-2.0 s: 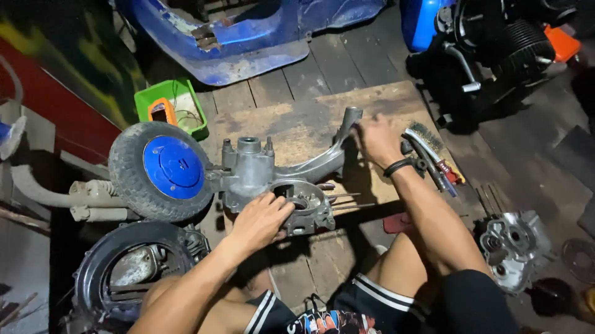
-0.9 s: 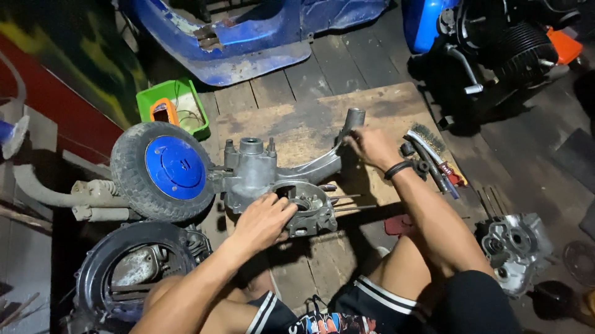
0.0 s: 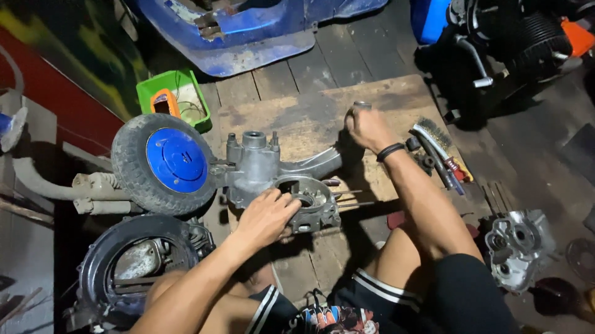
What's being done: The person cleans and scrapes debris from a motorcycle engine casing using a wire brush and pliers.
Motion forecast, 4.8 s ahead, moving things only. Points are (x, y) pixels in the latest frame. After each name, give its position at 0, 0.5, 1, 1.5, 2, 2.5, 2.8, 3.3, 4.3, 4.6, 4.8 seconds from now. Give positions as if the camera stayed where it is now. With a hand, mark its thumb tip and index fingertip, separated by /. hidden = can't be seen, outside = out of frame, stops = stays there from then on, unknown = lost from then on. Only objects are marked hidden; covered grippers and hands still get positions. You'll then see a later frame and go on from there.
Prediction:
right hand: (347, 121)/(350, 119) (348, 128)/(347, 129) (346, 128)/(351, 131) (343, 130)/(346, 131) (342, 130)/(346, 131) (346, 130)/(348, 131) (350, 122)/(357, 130) (354, 117)/(359, 119) (352, 127)/(357, 130) (346, 131)/(345, 131) (351, 130)/(349, 129)

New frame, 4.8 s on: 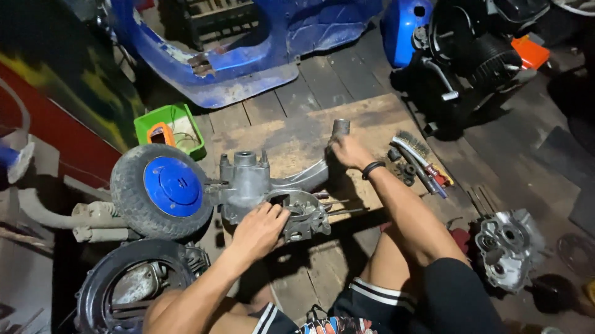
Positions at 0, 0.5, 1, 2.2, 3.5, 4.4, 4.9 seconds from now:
small dark metal scraping tool: (333, 142) (374, 110) (367, 114) (366, 116) (378, 117) (357, 132) (357, 132)
left hand: (277, 241)/(281, 218) (279, 241)/(282, 219) (279, 242)/(282, 220) (280, 240)/(286, 211) (280, 238)/(291, 207) (285, 242)/(294, 213) (282, 241)/(297, 222)
right hand: (334, 144)/(333, 144) (378, 113)/(373, 109) (365, 115)/(362, 116) (366, 118)/(365, 116) (383, 126)/(381, 114) (361, 137)/(359, 131) (354, 137)/(361, 133)

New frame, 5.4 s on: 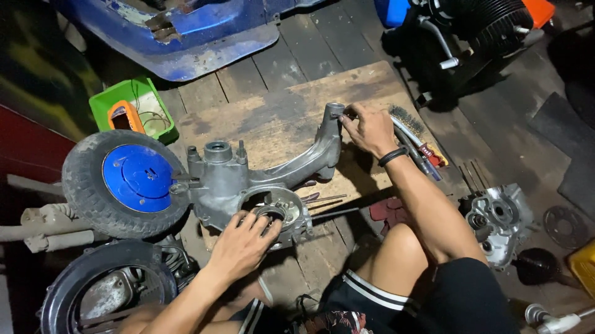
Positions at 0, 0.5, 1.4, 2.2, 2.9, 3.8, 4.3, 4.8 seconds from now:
right hand: (341, 116)/(349, 108) (345, 113)/(348, 100) (341, 114)/(350, 113) (343, 111)/(349, 110) (348, 114)/(355, 113) (341, 116)/(350, 118) (355, 109)/(360, 114) (347, 114)/(354, 113)

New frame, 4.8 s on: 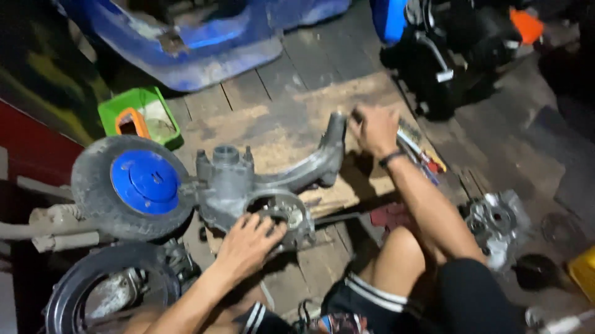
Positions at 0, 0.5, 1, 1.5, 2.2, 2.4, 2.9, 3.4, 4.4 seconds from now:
left hand: (268, 243)/(283, 225) (261, 240)/(282, 223) (270, 243)/(282, 224) (260, 245)/(279, 226) (261, 246)/(282, 227) (263, 246)/(282, 227) (267, 244)/(281, 227) (272, 254)/(279, 228) (271, 257)/(280, 229)

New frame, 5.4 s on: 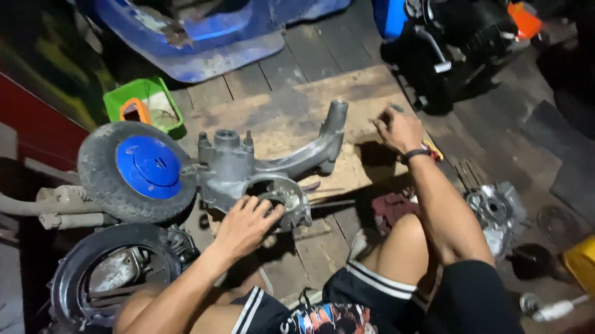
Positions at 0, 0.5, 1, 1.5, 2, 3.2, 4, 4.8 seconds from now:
small dark metal scraping tool: (382, 119) (353, 129) (349, 127) (350, 127) (350, 129) (352, 126) (358, 128) (358, 122)
left hand: (273, 232)/(278, 211) (265, 234)/(276, 210) (267, 234)/(278, 211) (266, 235)/(277, 212) (270, 233)/(277, 212) (263, 225)/(280, 209) (260, 225)/(280, 210) (266, 227)/(280, 209)
right hand: (378, 123)/(384, 115) (355, 133)/(356, 128) (351, 130)/(352, 126) (355, 132)/(354, 127) (350, 131)/(352, 125) (357, 128)/(351, 121) (372, 133)/(355, 127) (358, 130)/(355, 120)

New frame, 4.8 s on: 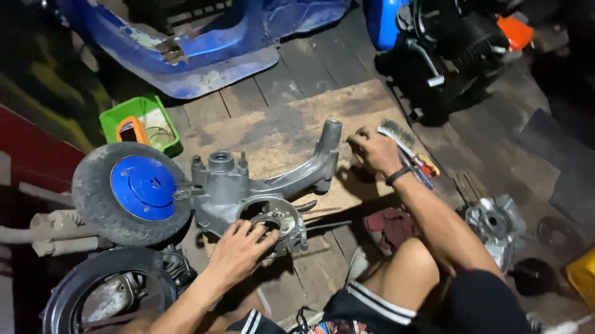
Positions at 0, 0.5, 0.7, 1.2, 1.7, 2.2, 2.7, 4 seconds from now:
small dark metal scraping tool: (352, 140) (355, 142) (353, 136) (335, 136) (345, 138) (354, 138) stops
left hand: (260, 250)/(274, 232) (264, 256)/(274, 231) (262, 258)/(273, 229) (219, 176)/(204, 154) (227, 163)/(226, 162) (238, 171)/(230, 172) (188, 181)/(182, 170) (195, 171)/(204, 162)
right hand: (353, 148)/(349, 138) (356, 154)/(356, 138) (353, 142)/(351, 132) (333, 142)/(335, 133) (343, 143)/(344, 137) (355, 140)/(353, 134) (344, 141)/(348, 136) (348, 144)/(351, 137)

